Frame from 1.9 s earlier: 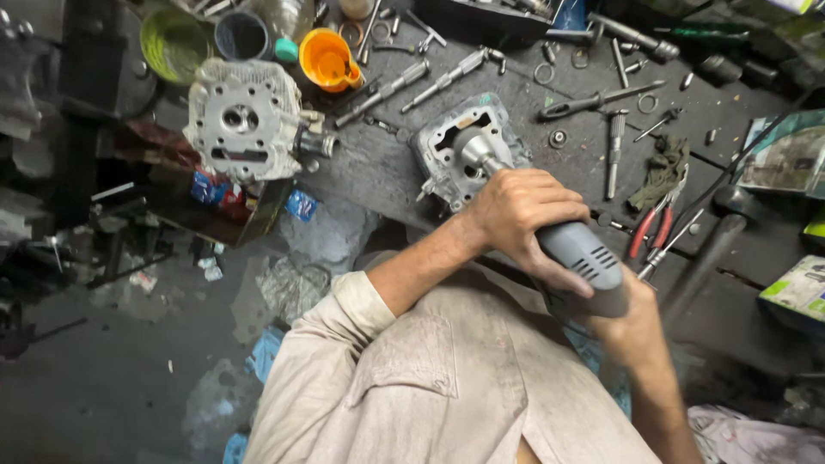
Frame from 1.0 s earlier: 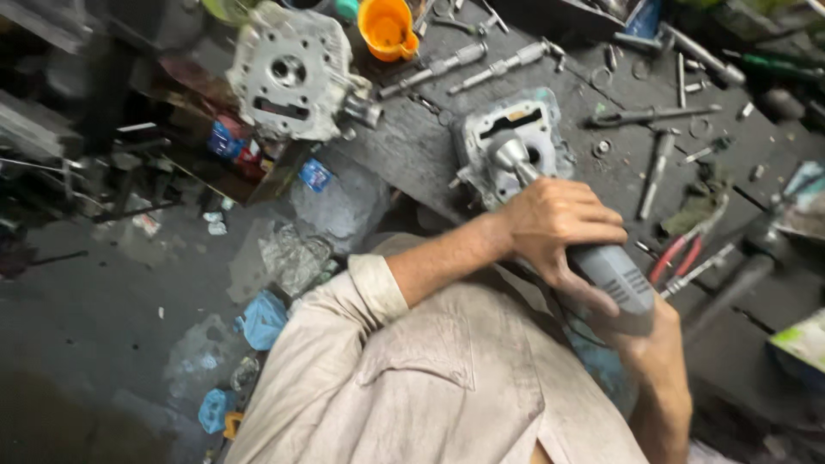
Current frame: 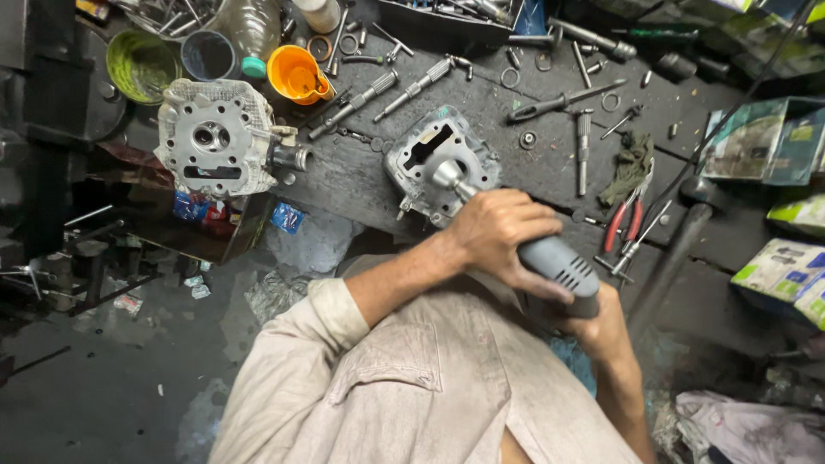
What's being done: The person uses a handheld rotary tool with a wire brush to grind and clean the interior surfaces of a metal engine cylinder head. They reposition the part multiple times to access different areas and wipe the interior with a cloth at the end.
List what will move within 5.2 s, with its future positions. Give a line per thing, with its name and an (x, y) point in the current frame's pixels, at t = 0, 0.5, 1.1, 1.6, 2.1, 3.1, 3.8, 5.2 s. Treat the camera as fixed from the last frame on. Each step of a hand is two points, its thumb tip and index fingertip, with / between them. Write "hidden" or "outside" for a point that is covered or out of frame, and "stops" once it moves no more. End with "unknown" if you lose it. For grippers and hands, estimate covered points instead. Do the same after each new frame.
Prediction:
grey electric drill: (547, 255) (563, 285) (552, 275) (520, 259) (451, 271) (524, 266) (511, 190) (560, 242)
large wire cup brush: (445, 171) (463, 192) (446, 197) (446, 158) (453, 148) (451, 156) (436, 129) (554, 117)
left hand: (561, 297)/(553, 229) (578, 324)/(571, 256) (562, 314)/(551, 245) (506, 285)/(521, 217) (420, 266)/(468, 193) (498, 278)/(529, 200) (506, 225)/(518, 146) (566, 161)/(564, 174)
right hand: (553, 319)/(554, 292) (563, 349)/(563, 324) (556, 349)/(553, 318) (532, 321)/(549, 261) (470, 377)/(513, 270) (509, 320)/(552, 268) unknown

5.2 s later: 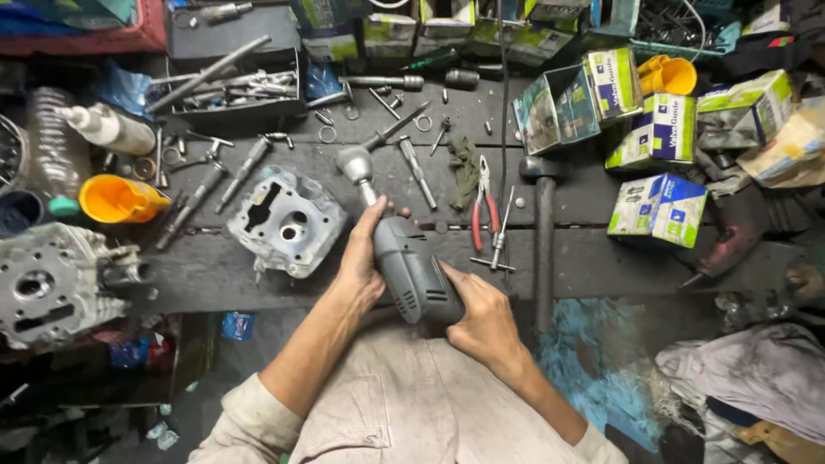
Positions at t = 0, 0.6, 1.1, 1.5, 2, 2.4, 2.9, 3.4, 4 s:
grey electric drill: (412, 268) (407, 256) (391, 246) (384, 248) (382, 252) (386, 255) (407, 244) (398, 251) (408, 252)
large wire cup brush: (355, 164) (416, 131) (388, 127) (371, 130) (364, 136) (369, 133) (393, 202) (380, 210) (396, 208)
left hand: (383, 196)/(394, 207) (413, 201)/(424, 199) (410, 177)/(408, 189) (400, 180)/(396, 189) (394, 185)/(387, 193) (401, 186)/(391, 195) (423, 218)/(407, 215) (415, 205)/(403, 214) (419, 209)/(409, 208)
right hand: (456, 317)/(443, 259) (414, 308)/(431, 272) (411, 315)/(421, 254) (408, 314)/(413, 250) (412, 315)/(414, 252) (414, 317)/(417, 252) (417, 272)/(426, 239) (410, 278)/(420, 266) (416, 273)/(421, 249)

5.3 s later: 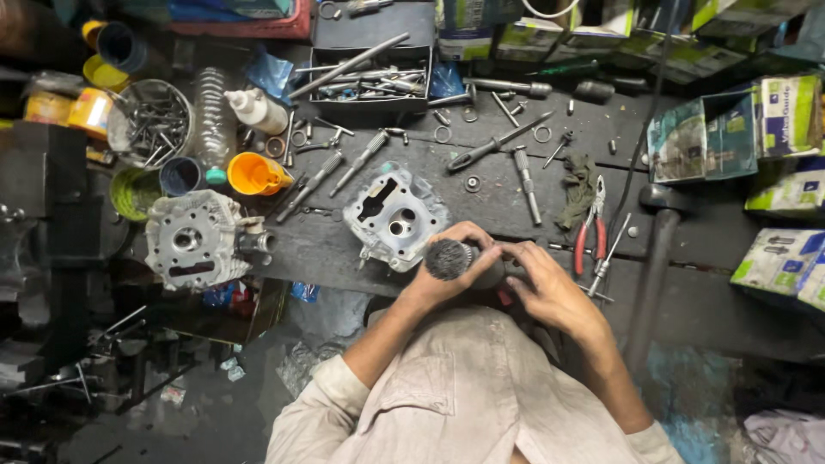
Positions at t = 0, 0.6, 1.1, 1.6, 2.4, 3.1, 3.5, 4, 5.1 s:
grey electric drill: (483, 271) (500, 274) (511, 260) (506, 264) (487, 274) (492, 264) (492, 262) (506, 255) (488, 244)
large wire cup brush: (446, 259) (480, 233) (522, 200) (510, 208) (479, 203) (476, 193) (484, 197) (512, 209) (510, 141)
T-shaped chuck key: (508, 110) (508, 110) (503, 107) (557, 207) (519, 219) (494, 213) (504, 227) (574, 199) (552, 171)
left hand: (496, 252)/(487, 247) (515, 241)/(502, 238) (530, 237)/(522, 209) (501, 241)/(505, 208) (494, 242)/(468, 224) (489, 230)/(475, 212) (489, 232)/(475, 205) (500, 228)/(506, 200) (470, 242)/(453, 189)
right hand: (508, 286)/(501, 248) (521, 244)/(507, 222) (504, 109)/(513, 103) (551, 206)/(554, 202) (510, 225)/(527, 187) (508, 162)/(501, 191) (504, 215)/(507, 214) (581, 182)/(578, 176) (509, 167)/(496, 141)

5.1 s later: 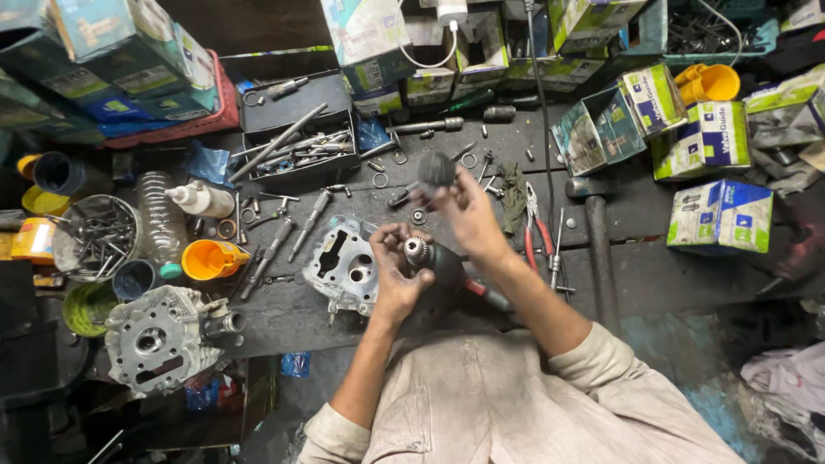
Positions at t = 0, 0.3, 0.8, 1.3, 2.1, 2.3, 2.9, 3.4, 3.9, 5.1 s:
grey electric drill: (441, 266) (439, 267) (432, 259) (438, 248) (443, 244) (445, 240) (442, 249) (439, 247) (445, 262) (443, 267)
large wire cup brush: (434, 171) (423, 156) stops
small wire brush bit: hidden hidden hidden hidden (315, 151) (316, 171) (439, 191) (433, 193) (417, 224) (406, 243)
left hand: (423, 268)/(398, 225) (413, 259)/(398, 223) (388, 187)/(383, 166) (335, 146)/(323, 137) (303, 156)/(302, 155) (315, 184)/(318, 173) (435, 212)/(433, 191) (429, 216)/(434, 200) (414, 235)/(434, 233) (404, 249)/(427, 245)
right hand: (438, 193)/(424, 174) (435, 165)/(431, 154) (422, 273)/(421, 235) (429, 250)/(433, 218) (443, 238)/(451, 211) (443, 238)/(450, 211) (433, 256)/(439, 221) (431, 256)/(442, 219) (453, 295)/(458, 246) (458, 297)/(454, 258)

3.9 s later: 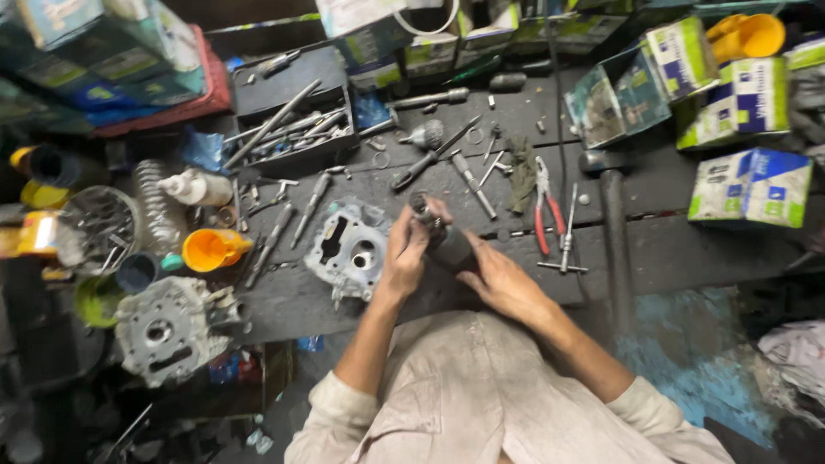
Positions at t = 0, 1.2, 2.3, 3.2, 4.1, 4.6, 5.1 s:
small wire brush bit: (420, 208) (410, 228) (403, 225) (400, 218) (410, 202) (423, 184) (419, 188)
T-shaped chuck key: (494, 168) (494, 168) (494, 168) (494, 168) (494, 168) (515, 147) (511, 187)
left hand: (416, 223)/(437, 218) (406, 238)/(430, 231) (403, 234)/(426, 227) (447, 226)/(435, 219) (451, 208)/(445, 221) (450, 216)/(433, 196) (439, 227)/(428, 198)
right hand: (460, 279)/(464, 228) (466, 279)/(460, 240) (463, 279)/(458, 238) (462, 278)/(461, 238) (485, 221)/(480, 197) (512, 156)/(515, 141) (519, 185)/(514, 171)

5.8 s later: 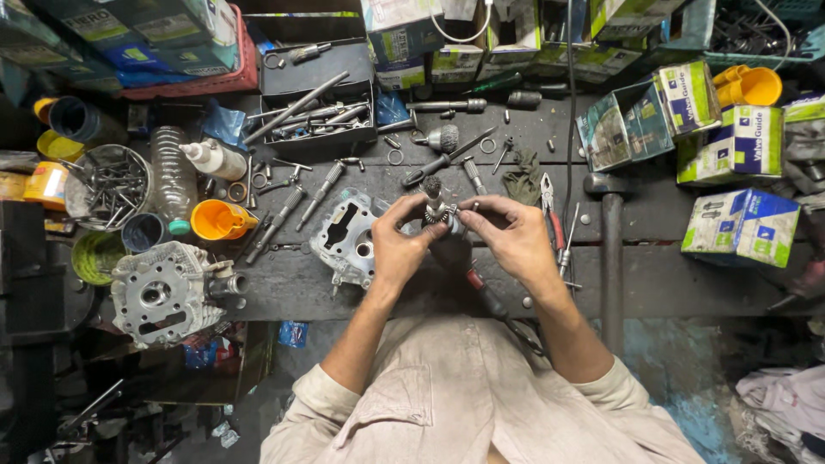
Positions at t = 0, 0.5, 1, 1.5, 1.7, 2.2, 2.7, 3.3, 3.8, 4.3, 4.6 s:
grey electric drill: (452, 249) (450, 250) (455, 255) (464, 265) (461, 263) (454, 262) (449, 250) (449, 248) (458, 246) stops
small wire brush bit: (433, 191) (427, 197) (433, 193) (440, 187) (436, 188) (435, 191) (416, 201) (414, 198) (437, 188) (437, 187) (429, 192)
T-shaped chuck key: (462, 210) (453, 210) (453, 236) (463, 230) (465, 221) (443, 237) (418, 249) (420, 247) (433, 242) stops
knurled steel punch: (474, 179) (474, 179) (474, 179) (474, 179) (474, 179) (474, 179) (480, 191) (583, 143) (518, 236) (544, 263) (523, 259)
left hand: (445, 227)/(431, 197) (438, 234)/(434, 202) (428, 231)/(443, 197) (470, 231)/(435, 191) (460, 226)/(436, 192) (449, 231)/(443, 194) (427, 233)/(434, 208) (426, 233)/(432, 207) (439, 223)/(442, 198) stops
right hand: (464, 217)/(461, 207) (459, 217)/(455, 207) (453, 221)/(459, 218) (463, 213)/(468, 225) (463, 211)/(467, 225) (455, 231)/(448, 247) (477, 205)/(494, 192) (593, 161)/(561, 142) (515, 261)/(521, 221) (507, 270)/(509, 237) (495, 275)/(493, 241)

